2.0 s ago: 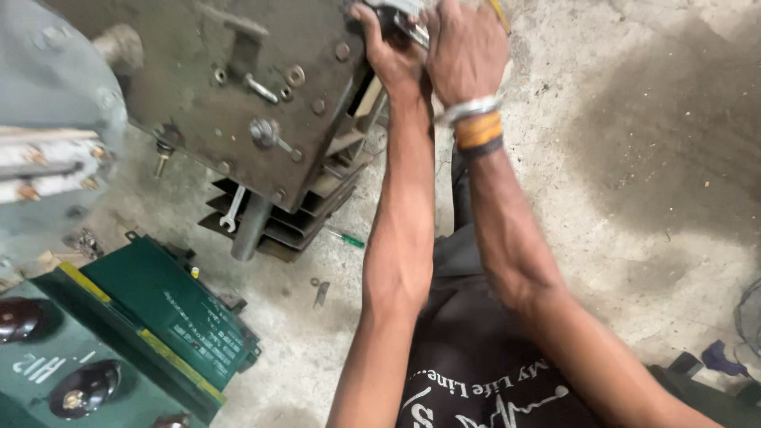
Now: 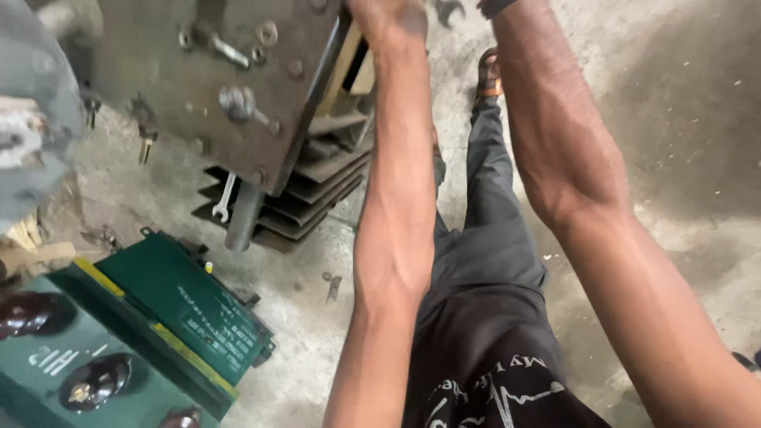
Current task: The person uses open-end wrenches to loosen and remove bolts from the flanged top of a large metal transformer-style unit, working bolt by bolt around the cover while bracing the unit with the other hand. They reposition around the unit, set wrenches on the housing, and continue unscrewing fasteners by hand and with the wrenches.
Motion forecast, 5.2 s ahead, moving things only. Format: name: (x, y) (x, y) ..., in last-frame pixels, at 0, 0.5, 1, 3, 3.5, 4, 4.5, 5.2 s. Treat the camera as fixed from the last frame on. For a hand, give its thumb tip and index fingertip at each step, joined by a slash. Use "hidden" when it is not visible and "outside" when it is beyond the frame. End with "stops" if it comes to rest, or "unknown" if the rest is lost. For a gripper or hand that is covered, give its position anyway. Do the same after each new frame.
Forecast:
smaller silver open-end wrench: hidden hidden outside hidden outside (429, 12) (429, 17) (436, 9)

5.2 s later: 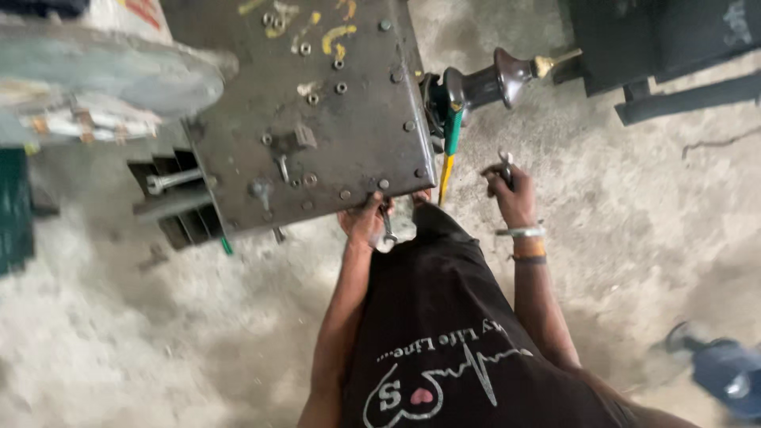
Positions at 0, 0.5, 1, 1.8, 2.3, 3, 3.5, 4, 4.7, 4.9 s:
large silver open-end wrench: (508, 172) (451, 136) (449, 138) (363, 209) (308, 255) (298, 233) (305, 224) (463, 191) (426, 153) (424, 151)
smaller silver open-end wrench: (388, 226) (399, 236) (337, 285) (324, 338) (334, 310) (338, 352) (333, 325) (395, 231) (411, 214) (409, 209)
green and yellow screwdriver: (451, 149) (444, 153) (452, 152) (391, 251) (318, 253) (309, 245) (304, 230) stops
left hand: (380, 194)/(375, 186) (391, 200)/(382, 192) (342, 269)/(335, 260) (319, 330)/(315, 323) (327, 303)/(323, 297) (327, 339)/(330, 333) (341, 310)/(328, 308) (393, 218)/(390, 202) (406, 185)/(405, 180) (409, 184)/(407, 178)
right hand: (493, 175)/(487, 171) (439, 136)/(456, 113) (438, 140)/(463, 108) (382, 280)/(379, 277) (292, 264)/(303, 249) (278, 247)/(296, 231) (290, 233)/(300, 212) (465, 193)/(465, 185) (425, 142)/(418, 135) (420, 143)/(414, 133)

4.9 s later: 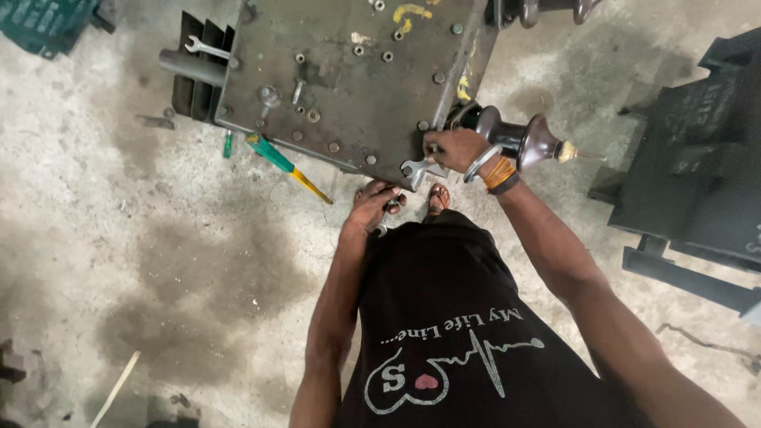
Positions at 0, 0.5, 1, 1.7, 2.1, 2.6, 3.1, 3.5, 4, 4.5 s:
large silver open-end wrench: (430, 169) (442, 172) (443, 175) (436, 208) (432, 211) (389, 203) (454, 203) (449, 166) (455, 189) (394, 208)
smaller silver open-end wrench: (388, 209) (391, 215) (392, 218) (396, 223) (401, 228) (404, 229) (393, 221) (390, 218) (401, 229) (404, 240)
dark hex bolt: (407, 170) (411, 170) (411, 172) (413, 175) (416, 180) (419, 188) (426, 188) (427, 182) (429, 192) (427, 196)
left hand: (401, 188)/(402, 182) (405, 190)/(409, 185) (406, 188)/(409, 184) (411, 193)/(414, 190) (415, 199)/(418, 195) (374, 217)/(379, 210) (414, 196)/(421, 193) (409, 194)/(415, 192) (414, 202)/(413, 201) (379, 212)/(397, 210)
right hand: (431, 159)/(432, 148) (450, 172)/(451, 161) (445, 172)/(455, 162) (444, 235)/(433, 215) (435, 231)/(435, 218) (368, 198)/(359, 205) (462, 208)/(462, 210) (455, 157)/(467, 155) (463, 184)/(477, 197) (379, 215)/(363, 223)

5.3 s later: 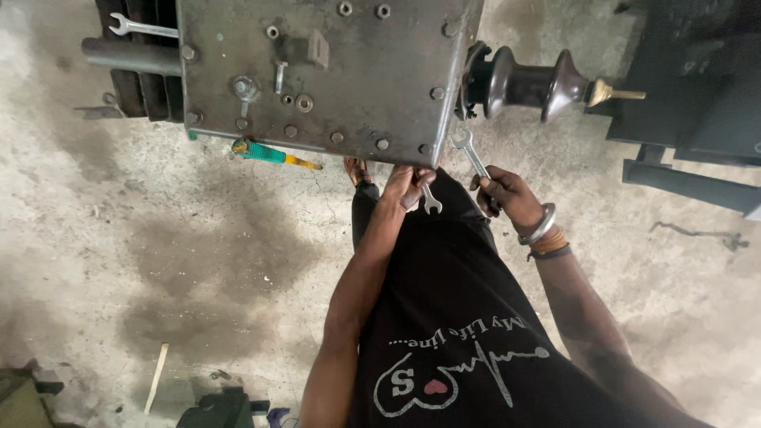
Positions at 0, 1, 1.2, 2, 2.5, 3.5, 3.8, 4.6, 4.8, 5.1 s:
large silver open-end wrench: (478, 166) (441, 146) (439, 150) (456, 145) (454, 143) (491, 200) (484, 187) (457, 156) stops
smaller silver open-end wrench: (428, 195) (420, 179) (420, 179) (411, 180) (416, 179) (420, 179) (418, 180) (416, 177) (415, 181) (416, 183)
dark hex bolt: (424, 149) (410, 139) (409, 140) (423, 141) stops
left hand: (421, 148)/(420, 154) (409, 140)/(413, 143) (407, 143)/(409, 147) (415, 138)/(411, 143) (423, 130)/(426, 143) (422, 134)/(422, 142) (417, 133)/(420, 143) (416, 134)/(416, 139) stops
right hand: (482, 180)/(475, 191) (451, 149)/(450, 160) (445, 154)/(446, 167) (467, 160)/(459, 166) (467, 159)/(464, 179) (467, 190)/(456, 195) (461, 185)/(451, 191) (468, 167)/(462, 180) (472, 169)/(468, 183) (468, 175)/(456, 178)

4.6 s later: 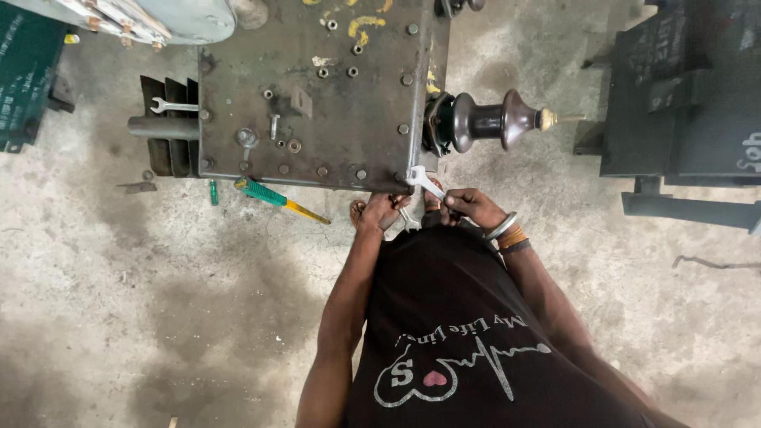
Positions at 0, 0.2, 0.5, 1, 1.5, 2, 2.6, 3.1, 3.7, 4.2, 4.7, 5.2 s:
large silver open-end wrench: (438, 191) (439, 190) (435, 192) (428, 186) (426, 187) (421, 186) (422, 186) (423, 185) (431, 192) (396, 221) (441, 203) (436, 186)
smaller silver open-end wrench: (404, 214) (402, 217) (403, 219) (404, 215) (405, 221) (404, 216) (384, 251) (381, 222) (404, 222) (413, 233) (407, 230) (413, 223)
dark hex bolt: (400, 176) (400, 176) (400, 176) (398, 177) (396, 176) (395, 176) (395, 177) (396, 177) (399, 180) (404, 189) stops
left hand: (401, 176)/(400, 180) (399, 177)/(400, 182) (397, 178)/(402, 183) (395, 179)/(399, 181) (397, 183)/(400, 183) (391, 175)/(395, 178) (393, 226)/(397, 207) (386, 191)/(393, 187) (398, 209)/(397, 189) (405, 229)/(414, 217) (410, 223)/(402, 193) (411, 219)/(410, 199)
right hand: (448, 199)/(445, 213) (452, 201)/(451, 215) (448, 207)/(440, 211) (446, 191)/(443, 199) (435, 190)/(438, 206) (428, 188)/(435, 203) (433, 189)/(431, 196) (436, 189)/(437, 200) (439, 198)/(454, 215) (387, 240)/(383, 244) (452, 207)/(456, 224) (446, 186)/(471, 196)

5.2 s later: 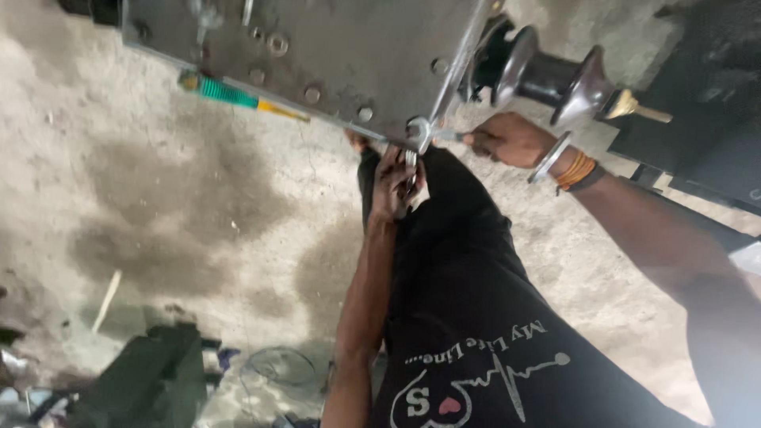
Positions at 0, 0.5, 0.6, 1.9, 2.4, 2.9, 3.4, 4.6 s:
large silver open-end wrench: (452, 134) (402, 165) (406, 176) (413, 191) (463, 117) (431, 169) (472, 158) (455, 169)
smaller silver open-end wrench: (410, 172) (421, 179) (422, 182) hidden (418, 167) (416, 167) (427, 178) (441, 182)
dark hex bolt: (414, 130) (424, 130) (424, 129) (423, 129) (426, 127) (431, 134) (436, 134) (457, 136)
left hand: (410, 167)/(416, 141) (394, 182)/(413, 158) (399, 180)/(417, 155) (397, 174)/(414, 138) (420, 159)/(415, 132) (412, 174)/(419, 143) (423, 162)/(421, 137) (439, 178)/(446, 158)
right hand: (464, 141)/(487, 159) (382, 208)/(369, 219) (386, 207)/(377, 217) (412, 211)/(406, 228) (475, 121)/(502, 137) (430, 181)/(430, 205) (486, 171)/(500, 196) (445, 189)/(446, 206)

